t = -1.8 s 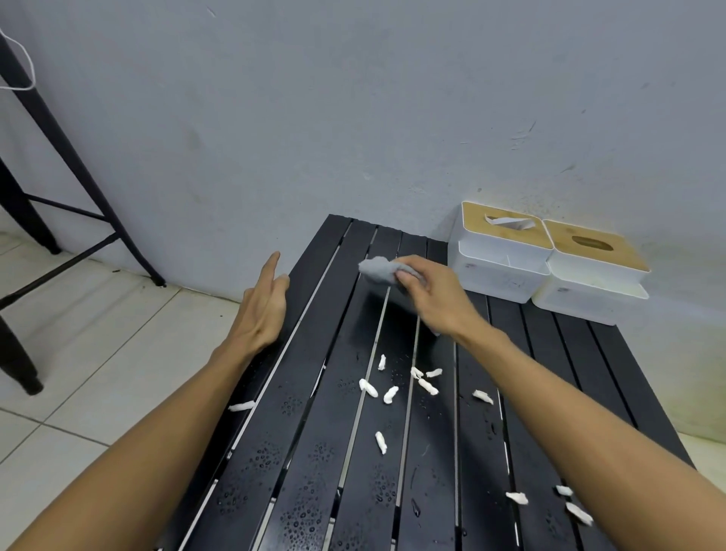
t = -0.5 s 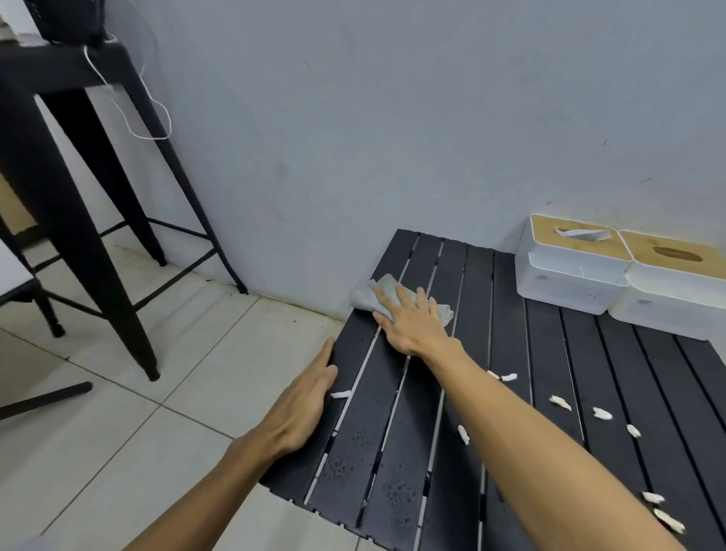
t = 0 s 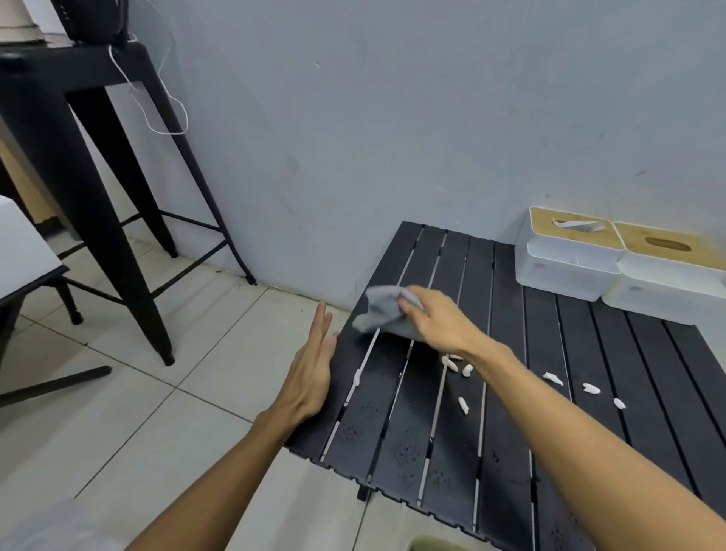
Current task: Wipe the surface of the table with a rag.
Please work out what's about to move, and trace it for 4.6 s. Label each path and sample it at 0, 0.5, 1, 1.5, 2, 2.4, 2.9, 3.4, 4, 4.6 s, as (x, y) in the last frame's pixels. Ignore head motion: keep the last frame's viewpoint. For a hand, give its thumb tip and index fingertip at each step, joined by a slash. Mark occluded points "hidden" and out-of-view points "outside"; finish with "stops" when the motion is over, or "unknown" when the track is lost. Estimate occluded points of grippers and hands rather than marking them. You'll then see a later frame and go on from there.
gray rag: (386, 311) (365, 381) (368, 342) (347, 387) (346, 439) (334, 440) (369, 347) (408, 435) (423, 459) (396, 437)
left hand: (334, 331)/(325, 298) (333, 339)/(343, 318) (331, 337)/(326, 302) (324, 355)/(348, 340) (314, 383)/(333, 365) (306, 380)/(332, 360) (314, 376)/(333, 355) (325, 379)/(327, 342) (345, 388)/(356, 360) (352, 385)/(361, 363)
right hand: (404, 299)/(396, 310) (379, 392)/(352, 388) (352, 361)/(336, 361) (361, 390)/(333, 374) (372, 446)/(324, 457) (343, 462)/(310, 456) (398, 337)/(363, 329) (438, 421)/(407, 438) (462, 474)/(425, 480) (409, 455)/(385, 434)

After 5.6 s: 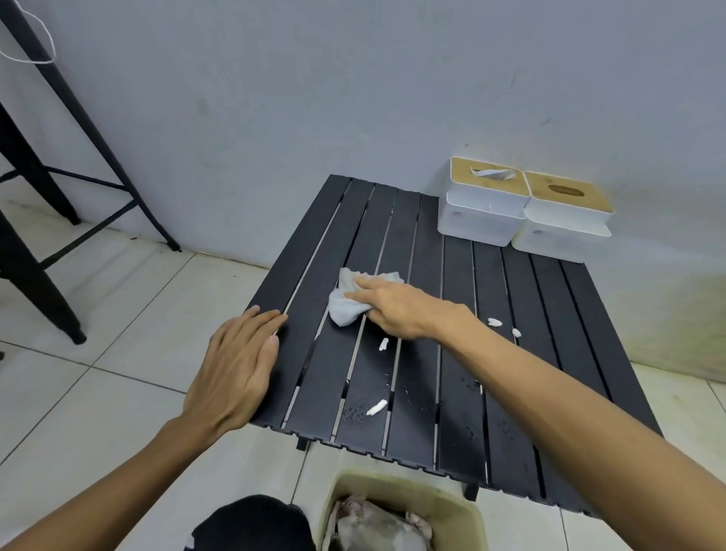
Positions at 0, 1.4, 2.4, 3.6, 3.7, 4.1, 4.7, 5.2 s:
gray rag: (354, 296) (509, 261) (539, 325) (499, 424) (544, 417) (493, 318) (459, 460) (507, 332)
left hand: (270, 337)/(285, 315) (304, 336)/(312, 312) (322, 355)/(324, 325) stops
right hand: (374, 307)/(351, 300) (516, 255)/(503, 259) (544, 334)/(533, 331) (509, 443)/(496, 420) (553, 417)/(533, 426) (502, 331)/(498, 326) (476, 479)/(448, 429) (526, 316)/(511, 318)

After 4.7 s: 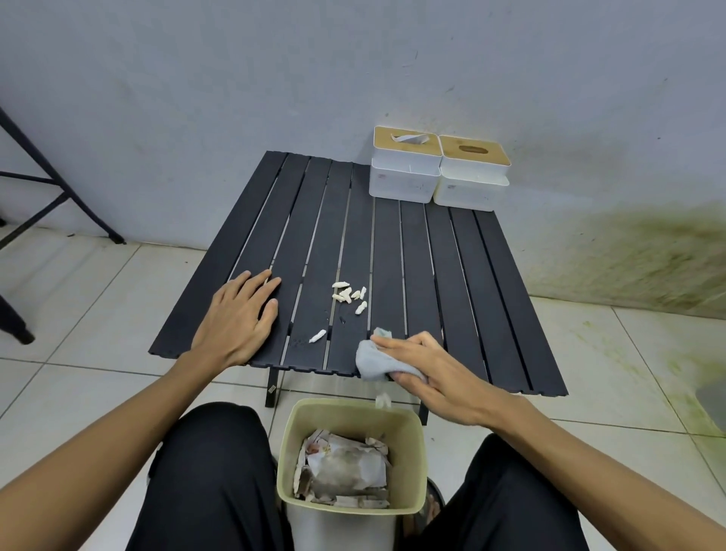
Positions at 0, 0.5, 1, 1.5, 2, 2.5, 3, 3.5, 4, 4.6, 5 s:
gray rag: (381, 359) (422, 266) (340, 304) (385, 323) (336, 307) (388, 337) (323, 291) (292, 322) (269, 277) (243, 277) (233, 311)
left hand: (272, 300)/(274, 280) (271, 300)/(273, 280) (273, 300)/(274, 279) (272, 299)/(274, 280) (271, 299)/(274, 279) (270, 299)/(274, 279) (259, 292)/(263, 269) (215, 281)/(231, 260) (175, 288)/(186, 261) (147, 295)/(160, 267) (144, 294)/(150, 264)
right hand: (394, 370)/(372, 339) (435, 250)/(426, 255) (341, 313)/(329, 304) (399, 306)/(372, 297) (340, 317)/(320, 307) (396, 308)/(369, 297) (292, 304)/(289, 285) (255, 343)/(244, 312) (234, 286)/(229, 254) (222, 275)/(221, 251) (176, 332)/(172, 313)

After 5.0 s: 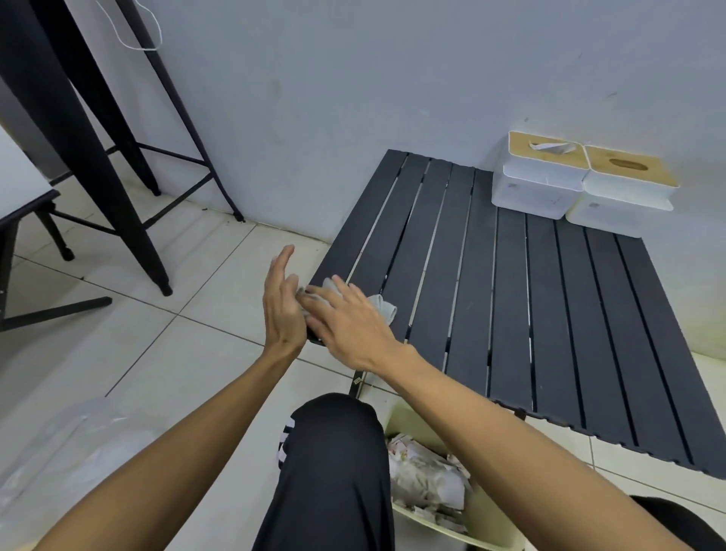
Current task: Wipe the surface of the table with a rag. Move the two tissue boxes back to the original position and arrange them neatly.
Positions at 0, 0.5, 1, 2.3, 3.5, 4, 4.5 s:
gray rag: (357, 304) (443, 333) (469, 339) (658, 376) hidden hidden hidden
white wood-lidded tissue box with tissue sticking out: (540, 175) (540, 175) (540, 175) (540, 175) (542, 172) (526, 146) (462, 154)
left hand: (290, 276)/(295, 249) (341, 302)/(343, 281) (386, 316)/(385, 290) (391, 313)/(387, 292) (511, 173)/(510, 182) (484, 158)/(486, 178) (425, 153)/(428, 167)
right hand: (309, 315)/(303, 297) (450, 351)/(445, 318) (478, 363)/(474, 332) (647, 363)/(672, 341) (577, 184)/(575, 198) (565, 165)/(574, 174) (497, 163)/(498, 174)

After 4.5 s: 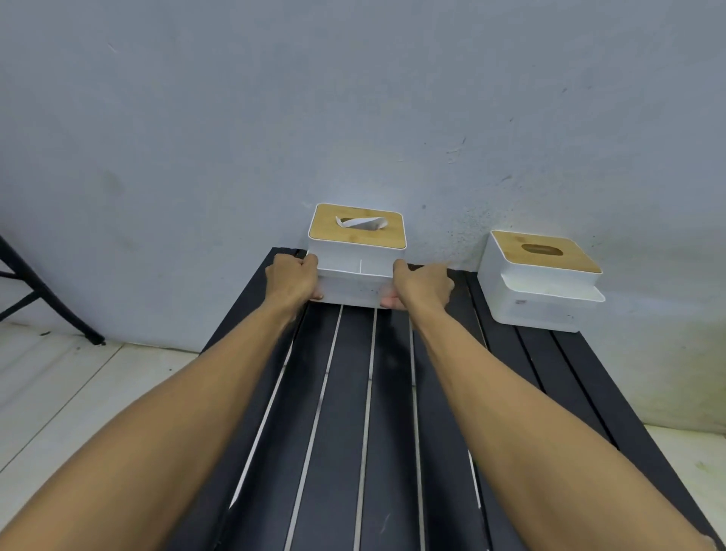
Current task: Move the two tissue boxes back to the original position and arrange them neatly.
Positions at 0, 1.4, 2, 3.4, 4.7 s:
white wood-lidded tissue box with empty slot: (542, 281) (542, 281) (542, 281) (515, 256) (477, 273)
left hand: (305, 258)/(313, 275) (308, 258)/(310, 267) (332, 215)/(320, 208) (470, 263)/(485, 280) (440, 272)/(449, 284)
right hand: (399, 263)/(403, 276) (396, 266)/(400, 278) (464, 231)/(463, 248) (571, 279)/(552, 291) (525, 285)/(519, 294)

